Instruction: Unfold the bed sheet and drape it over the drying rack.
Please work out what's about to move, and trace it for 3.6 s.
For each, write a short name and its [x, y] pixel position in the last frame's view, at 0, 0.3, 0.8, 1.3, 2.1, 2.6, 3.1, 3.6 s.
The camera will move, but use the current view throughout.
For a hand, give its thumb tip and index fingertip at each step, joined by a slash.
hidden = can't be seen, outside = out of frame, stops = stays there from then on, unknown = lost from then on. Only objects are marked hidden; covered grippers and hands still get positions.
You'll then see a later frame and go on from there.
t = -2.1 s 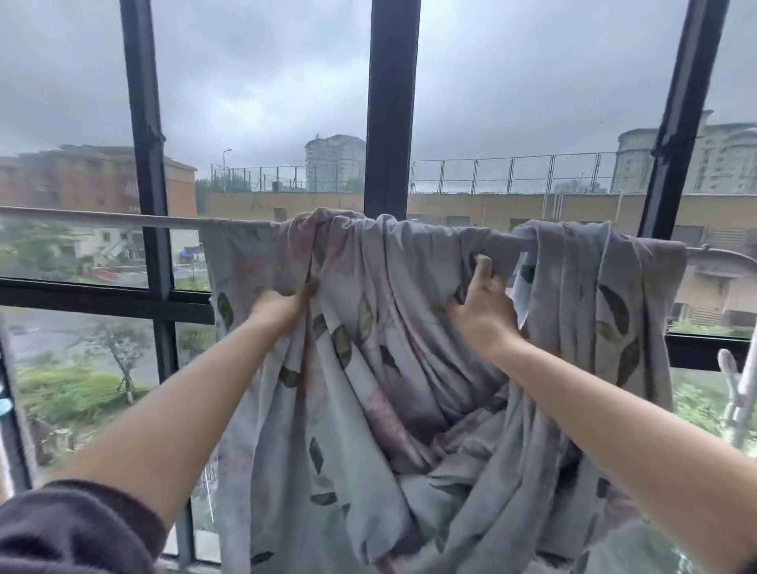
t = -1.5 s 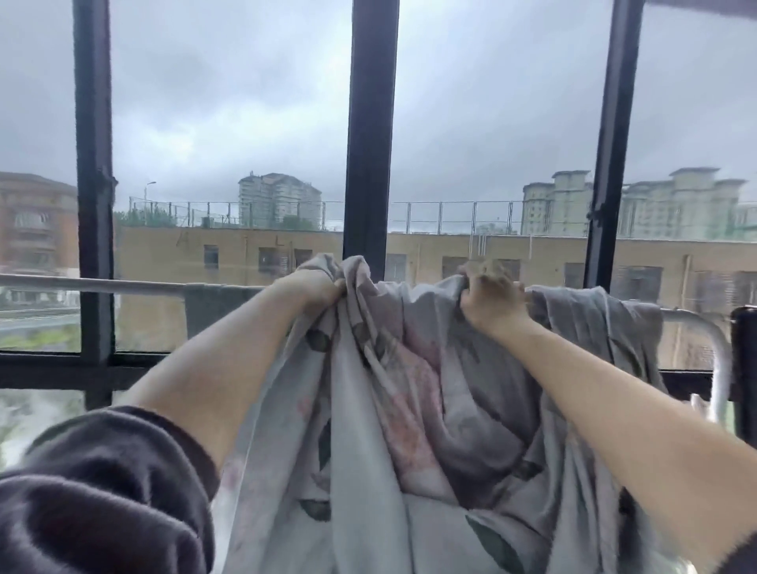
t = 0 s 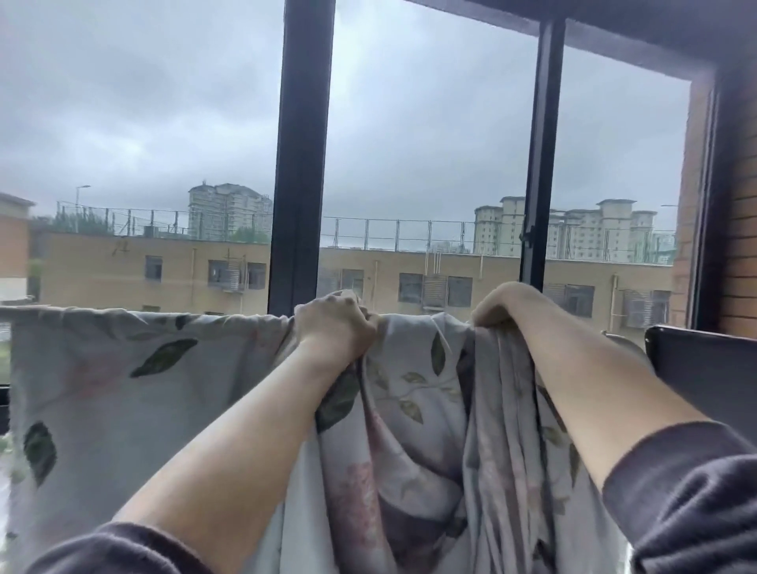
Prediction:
grey floral bed sheet: [367, 438] [378, 441] [415, 446] [416, 486] [404, 485] [417, 487] [420, 491] [419, 498]
left hand: [367, 308]/[354, 306] [351, 305]/[341, 305] [445, 318]/[426, 306] [461, 330]/[432, 332] [448, 331]/[423, 328] [445, 329]/[425, 329] [458, 332]/[432, 331] [459, 348]/[441, 319]
right hand: [474, 332]/[489, 347] [484, 300]/[475, 301] [479, 307]/[490, 331] [534, 385]/[520, 386] [539, 459]/[522, 452] [525, 415]/[526, 395] [535, 407]/[534, 402] [549, 461]/[539, 469]

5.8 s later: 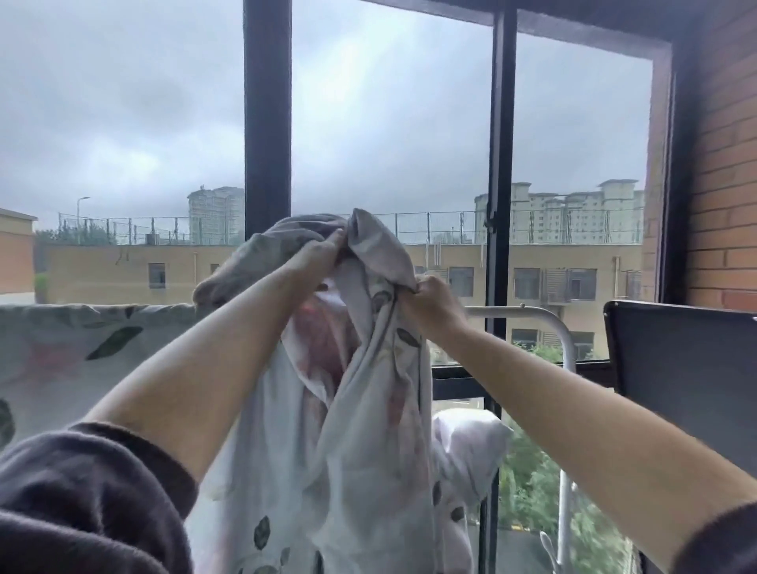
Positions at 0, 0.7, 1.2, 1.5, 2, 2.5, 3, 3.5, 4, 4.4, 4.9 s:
grey floral bed sheet: [313, 414] [395, 364] [382, 380] [391, 395] [406, 417] [422, 396] [412, 420] [418, 406] [410, 393] [433, 406] [437, 419]
left hand: [347, 232]/[348, 244] [417, 204]/[419, 212] [446, 293]/[424, 295] [439, 292]/[428, 308] [441, 321]/[436, 302] [426, 281]/[419, 289] [431, 341]/[421, 306] [427, 272]/[424, 282] [420, 292]/[407, 301] [468, 308]/[447, 312] [459, 292]/[449, 299]
right hand: [399, 286]/[404, 309] [453, 296]/[451, 295] [470, 261]/[467, 271] [455, 275]/[462, 292] [477, 342]/[483, 309] [497, 286]/[488, 283] [480, 328]/[481, 307] [492, 283]/[482, 289] [475, 299]/[470, 303] [506, 299]/[499, 308] [539, 344]/[536, 343]

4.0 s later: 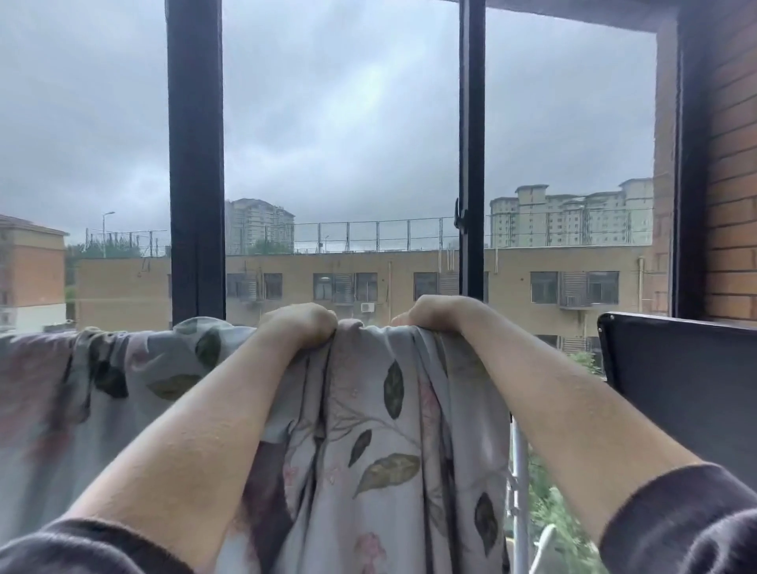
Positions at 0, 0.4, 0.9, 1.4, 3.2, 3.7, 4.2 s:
grey floral bed sheet: [302, 450] [307, 478] [311, 499] [305, 442] [327, 398] [321, 403] [331, 393]
left hand: [324, 312]/[317, 322] [365, 336]/[349, 340] [354, 313]/[349, 322] [317, 317]/[310, 331] unknown
right hand: [397, 320]/[399, 324] [425, 322]/[423, 332] [471, 385]/[472, 381] [384, 312]/[388, 311] [382, 325]/[386, 329] [402, 240]/[393, 237] [419, 289]/[416, 296]

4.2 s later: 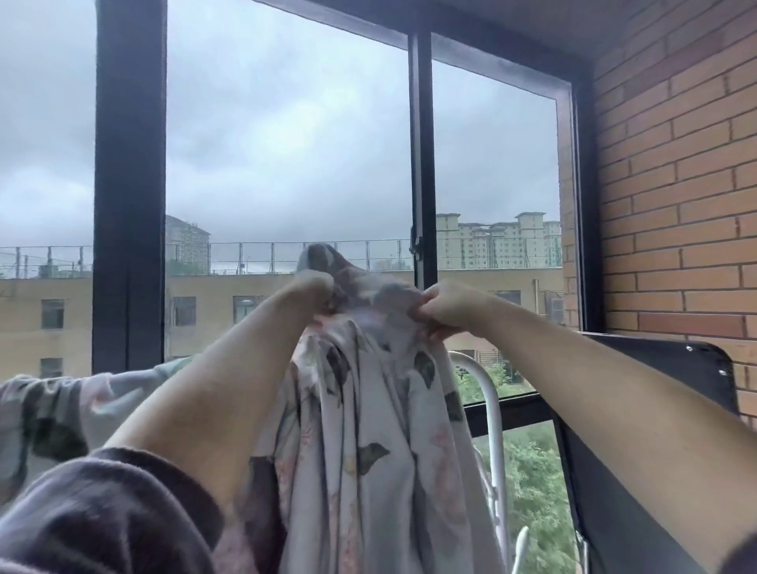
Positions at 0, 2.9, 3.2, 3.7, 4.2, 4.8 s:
grey floral bed sheet: [325, 432] [272, 484] [231, 554] outside outside outside
left hand: [336, 290]/[339, 290] [347, 352]/[311, 383] [322, 354]/[291, 357] outside outside outside
right hand: [413, 316]/[411, 324] [378, 336]/[383, 341] [373, 334]/[369, 342] [172, 489]/[164, 411] outside outside

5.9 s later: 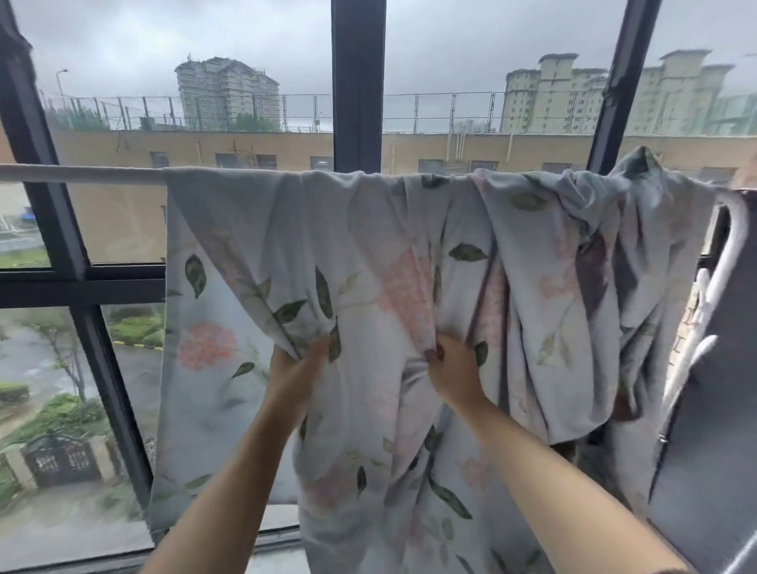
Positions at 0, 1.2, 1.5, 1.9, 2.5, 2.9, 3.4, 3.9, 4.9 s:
grey floral bed sheet: [408, 349] [539, 303] [554, 263] [481, 264] [444, 301] [455, 287] [435, 312] [413, 323] [431, 340]
left hand: [329, 338]/[323, 330] [605, 175]/[609, 164] [602, 93]/[605, 105] [475, 152]/[472, 178] [424, 227]/[432, 253] [454, 297]/[459, 326] [406, 215]/[366, 195] [386, 365]/[382, 353] [379, 352]/[373, 351]
right hand: [435, 348]/[430, 354] [675, 214]/[672, 219] [621, 138]/[617, 139] [568, 123]/[571, 107] [542, 174]/[539, 181] [557, 159]/[549, 182] [554, 177]/[547, 187] [538, 213]/[551, 173] [504, 259]/[509, 281]

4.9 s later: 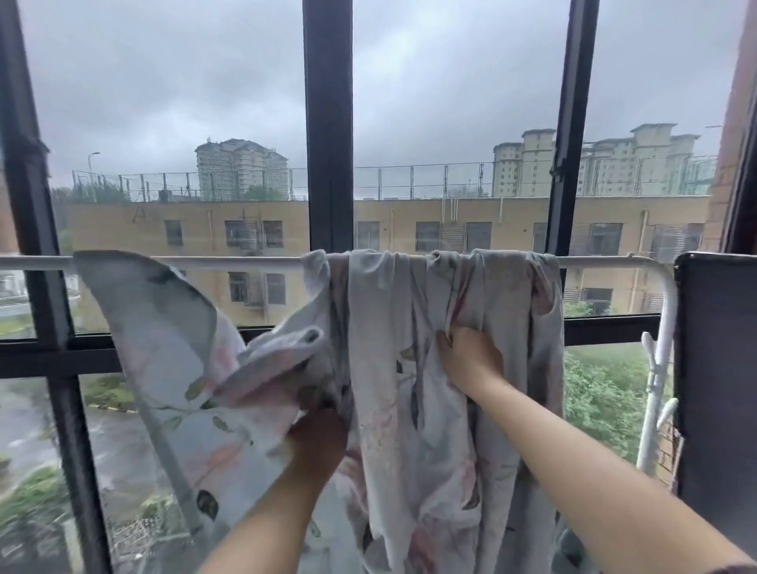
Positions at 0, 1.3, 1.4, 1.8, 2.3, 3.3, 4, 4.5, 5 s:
grey floral bed sheet: [378, 408] [425, 412] [416, 396] [353, 377] [388, 376] [469, 357] [477, 402] [498, 373] [504, 364]
left hand: [330, 421]/[327, 420] [306, 271]/[323, 273] [278, 231]/[295, 232] [200, 252]/[166, 243] [455, 255]/[445, 247] [472, 242]/[441, 270] [538, 268]/[520, 264] [535, 244]/[503, 261] [519, 247]/[497, 257]
right hand: [442, 328]/[449, 348] [459, 291]/[471, 289] [462, 261]/[458, 257] [400, 247]/[403, 246] [545, 262]/[559, 276] [535, 226]/[532, 241] [575, 347]/[556, 358] [605, 223]/[592, 222] [616, 242]/[607, 248]

